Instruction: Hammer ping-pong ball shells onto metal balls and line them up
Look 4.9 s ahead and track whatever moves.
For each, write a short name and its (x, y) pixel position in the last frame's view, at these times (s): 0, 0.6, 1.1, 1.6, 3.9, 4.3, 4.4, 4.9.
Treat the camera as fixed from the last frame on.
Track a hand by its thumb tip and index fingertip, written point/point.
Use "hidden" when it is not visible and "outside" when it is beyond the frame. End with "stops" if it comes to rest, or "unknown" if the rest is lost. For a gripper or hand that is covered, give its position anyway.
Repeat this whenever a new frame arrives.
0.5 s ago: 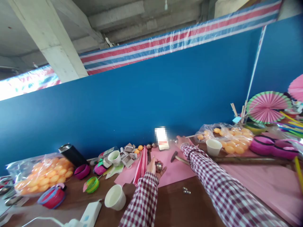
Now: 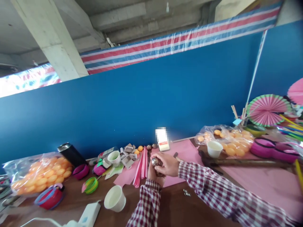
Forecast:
handful of shiny metal balls: (159, 170) (154, 172) (145, 191) (148, 205) (139, 219) (143, 218) (144, 218) (146, 223)
single shiny metal ball: (154, 161) (150, 166) (140, 184) (144, 199) (132, 218) (136, 216) (136, 216) (139, 220)
smartphone with lit screen: (162, 139) (162, 139) (162, 139) (163, 138) (177, 136) stops
left hand: (153, 156)/(159, 157) (147, 161)/(155, 162) (139, 178)/(147, 181) (141, 189)/(148, 197) (132, 201)/(140, 212) (135, 200)/(144, 210) (135, 200)/(143, 209) (138, 204)/(146, 213)
right hand: (158, 168)/(152, 159) (163, 148)/(162, 145) (167, 134)/(165, 136) (167, 133)/(165, 135) unknown

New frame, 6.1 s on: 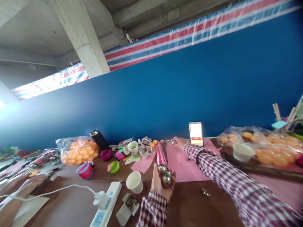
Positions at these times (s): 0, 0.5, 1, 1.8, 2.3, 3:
handful of shiny metal balls: (165, 175) (164, 165) (171, 149) (170, 143) (168, 145) (164, 142)
single shiny metal ball: (162, 169) (162, 160) hidden hidden hidden hidden
left hand: (159, 163)/(166, 165) (158, 154)/(164, 158) (178, 150)/(173, 148) (180, 146)/(174, 138) (188, 145)/(186, 142) (177, 147)/(176, 140)
right hand: (175, 144)/(174, 140) (171, 144)/(167, 141) (189, 157)/(183, 149) (217, 180)/(210, 168) stops

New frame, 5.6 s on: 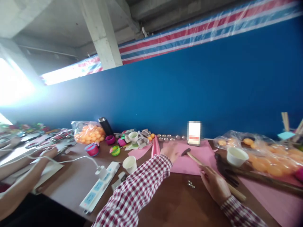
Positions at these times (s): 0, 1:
left hand: (180, 154)/(180, 146) (126, 191)/(123, 183)

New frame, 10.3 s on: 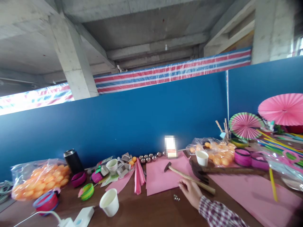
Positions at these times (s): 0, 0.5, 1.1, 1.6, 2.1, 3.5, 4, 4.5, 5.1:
small open cardboard box of tacks: hidden hidden outside outside (132, 216) (134, 181) (134, 179) (134, 176) (130, 179)

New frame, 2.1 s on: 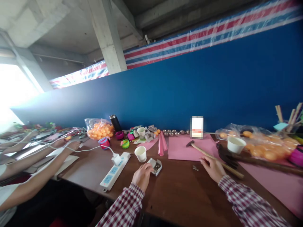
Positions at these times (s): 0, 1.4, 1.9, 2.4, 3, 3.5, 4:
small open cardboard box of tacks: (156, 166) (158, 146) (158, 144) (158, 143) (155, 144) stops
left hand: (149, 170)/(154, 171) (157, 152)/(160, 153) unknown
right hand: (202, 160)/(200, 160) (201, 159)/(198, 159) (202, 159)/(199, 159) (201, 160)/(198, 160) (202, 161)/(198, 160) (201, 160)/(198, 159) (201, 169)/(199, 167)

